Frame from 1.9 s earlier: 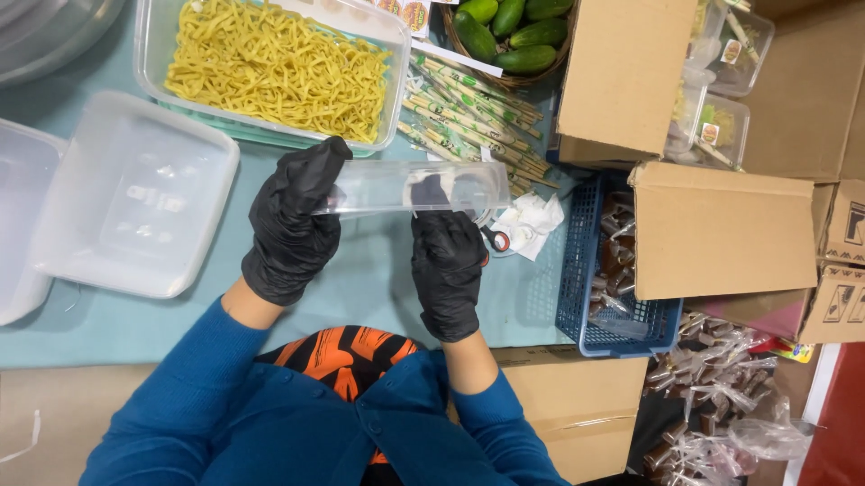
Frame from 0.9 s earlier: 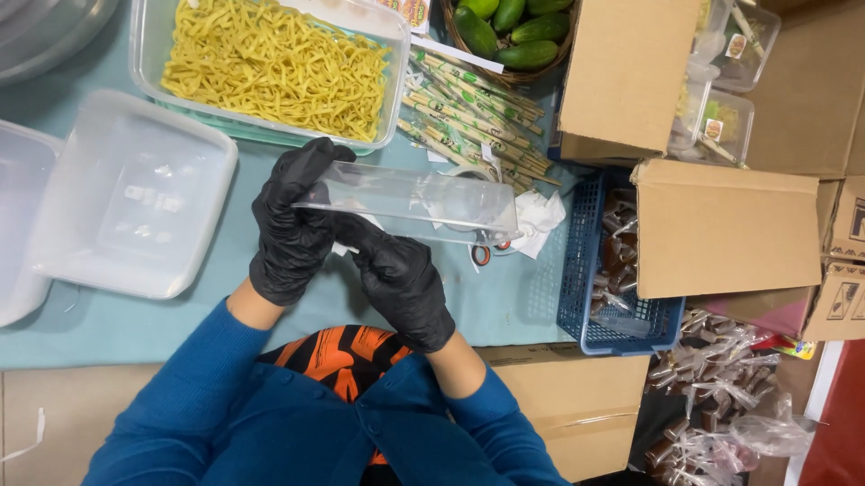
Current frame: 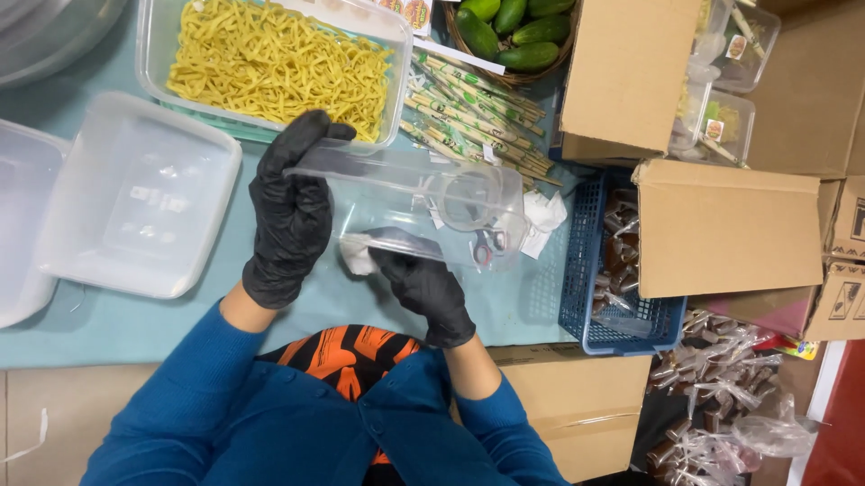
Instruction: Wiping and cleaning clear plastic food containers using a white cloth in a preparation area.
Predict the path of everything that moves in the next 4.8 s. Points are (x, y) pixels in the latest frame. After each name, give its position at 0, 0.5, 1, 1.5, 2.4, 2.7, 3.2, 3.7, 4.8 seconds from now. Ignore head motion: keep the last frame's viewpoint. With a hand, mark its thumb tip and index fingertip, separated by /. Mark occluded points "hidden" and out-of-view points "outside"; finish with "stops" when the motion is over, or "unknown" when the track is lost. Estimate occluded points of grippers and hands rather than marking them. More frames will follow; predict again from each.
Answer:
clear rectangular plastic container: (409, 205) (433, 224) (440, 252) (429, 234) (402, 218) (434, 236) (411, 210) (354, 167) (347, 172)
white wiping cloth: (357, 252) (476, 201) (411, 180) (416, 163) (476, 192) (439, 205) (370, 230) (396, 271) hidden
left hand: (306, 166)/(322, 121) (348, 161)/(359, 116) (370, 173)/(360, 116) (360, 166)/(351, 106) (326, 145)/(304, 77) (355, 172)/(377, 122) (323, 151)/(301, 71) (249, 108)/(218, 30) (247, 115)/(218, 51)
right hand: (384, 249)/(374, 231) (459, 214)/(514, 206) (467, 214)/(453, 188) (436, 185)/(427, 157) (492, 202)/(490, 173) (453, 217)/(402, 224) (451, 236)/(423, 205) (434, 297)/(397, 287) (483, 356)/(456, 342)

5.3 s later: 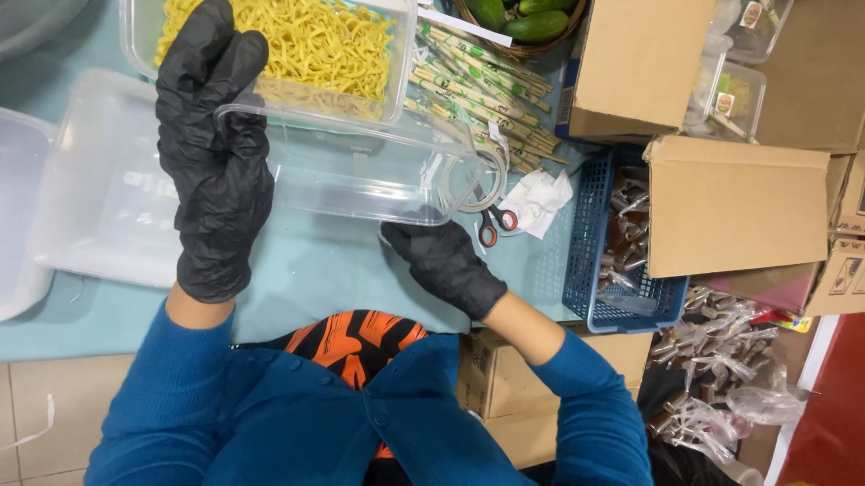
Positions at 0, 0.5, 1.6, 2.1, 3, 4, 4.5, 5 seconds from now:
clear rectangular plastic container: (354, 163) (365, 165) (427, 225) (417, 215) (356, 180) (373, 142) (379, 150) (404, 201)
white wiping cloth: (385, 236) (436, 281) hidden hidden (484, 149) (423, 132) (402, 186) (572, 189)
left hand: (244, 98)/(221, 36) (256, 109)/(242, 42) (359, 162)/(370, 112) (334, 132)/(358, 113) (275, 126)/(297, 101) (283, 149)/(308, 101) (337, 165)/(333, 117) (363, 231)/(366, 187)
right hand: (408, 238)/(386, 227) (461, 287)/(441, 284) (409, 190)/(385, 158) (470, 172)/(394, 173) (499, 170)/(496, 123) (459, 187)/(404, 147) (428, 231)/(406, 187) (601, 196)/(574, 179)

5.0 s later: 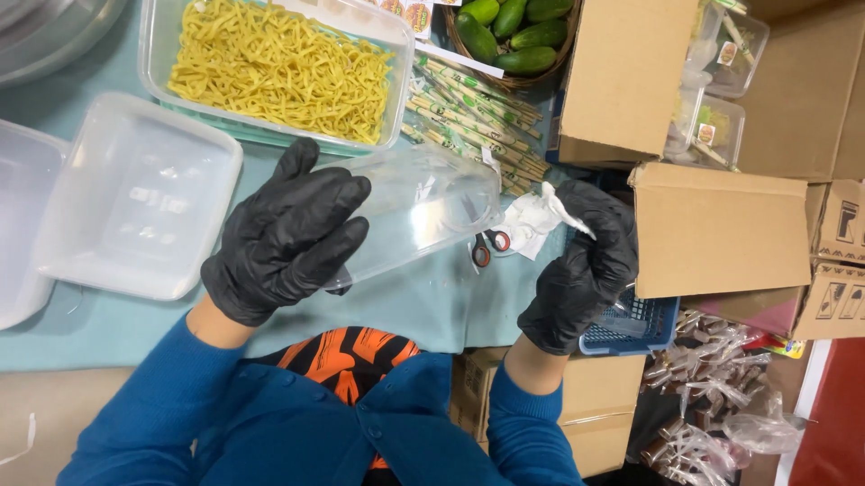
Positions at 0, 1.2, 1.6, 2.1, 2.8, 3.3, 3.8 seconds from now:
clear rectangular plastic container: (399, 216) (385, 191) (394, 192) (387, 238) (396, 259) (408, 259) (409, 244)
white wiping cloth: (557, 208) (495, 183) (419, 225) (437, 203) (359, 213) (445, 210) (430, 222)
left hand: (359, 243)/(363, 201) (379, 285)/(384, 278) (388, 271)/(402, 242) (414, 272)/(435, 251) (473, 253)/(487, 265) (372, 273)/(397, 264) (398, 263)/(403, 234)
right hand: (584, 214)/(559, 199) (489, 223)/(494, 180) (423, 263)/(422, 239) (479, 248)/(443, 209) (397, 239)/(363, 198) (480, 225)/(435, 202) (485, 246)/(438, 219)

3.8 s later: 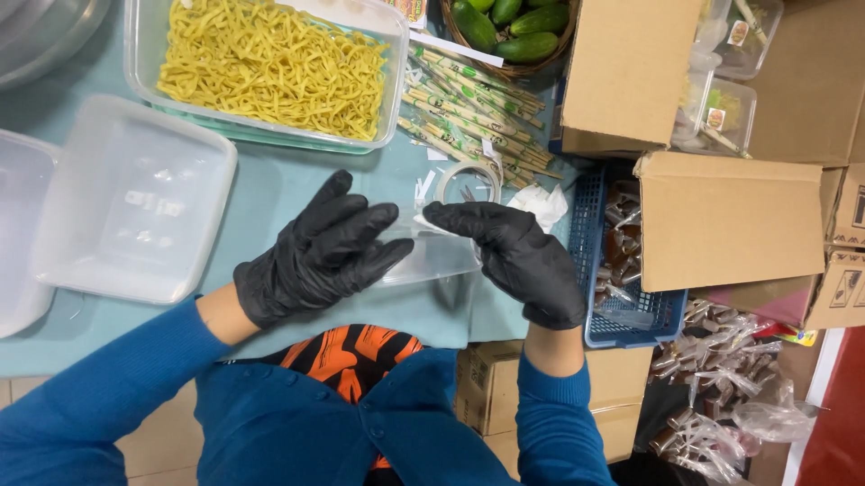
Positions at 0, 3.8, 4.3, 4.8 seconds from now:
clear rectangular plastic container: (406, 246) (378, 247) stops
white wiping cloth: (427, 221) (495, 216) stops
right hand: (484, 245)/(435, 218) (513, 217)/(511, 200) (511, 212)/(511, 194) (518, 210)/(517, 191)

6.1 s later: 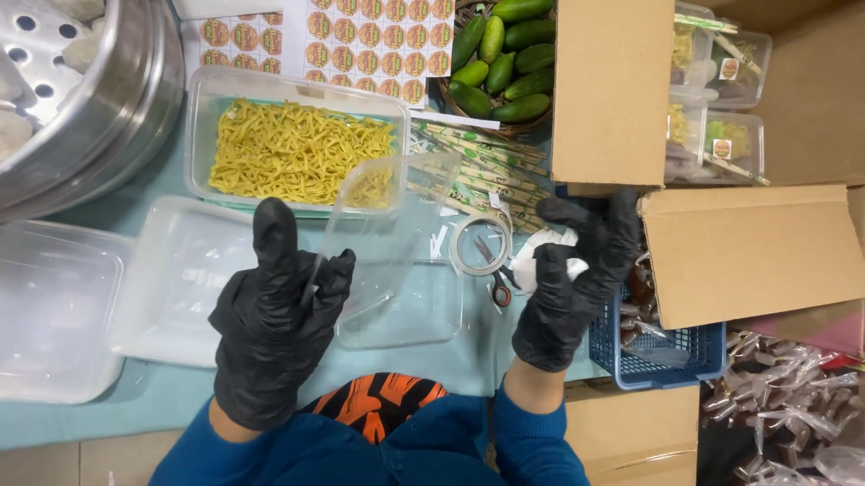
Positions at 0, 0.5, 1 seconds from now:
white wiping cloth: (547, 267) (488, 269) (475, 204)
clear plastic container lid: (383, 236) (413, 280) (413, 258)
left hand: (319, 266)/(269, 203) (388, 268)/(387, 239) (395, 249)/(400, 218)
right hand: (524, 234)/(598, 195) (503, 218)/(490, 201) (478, 224)/(481, 207)

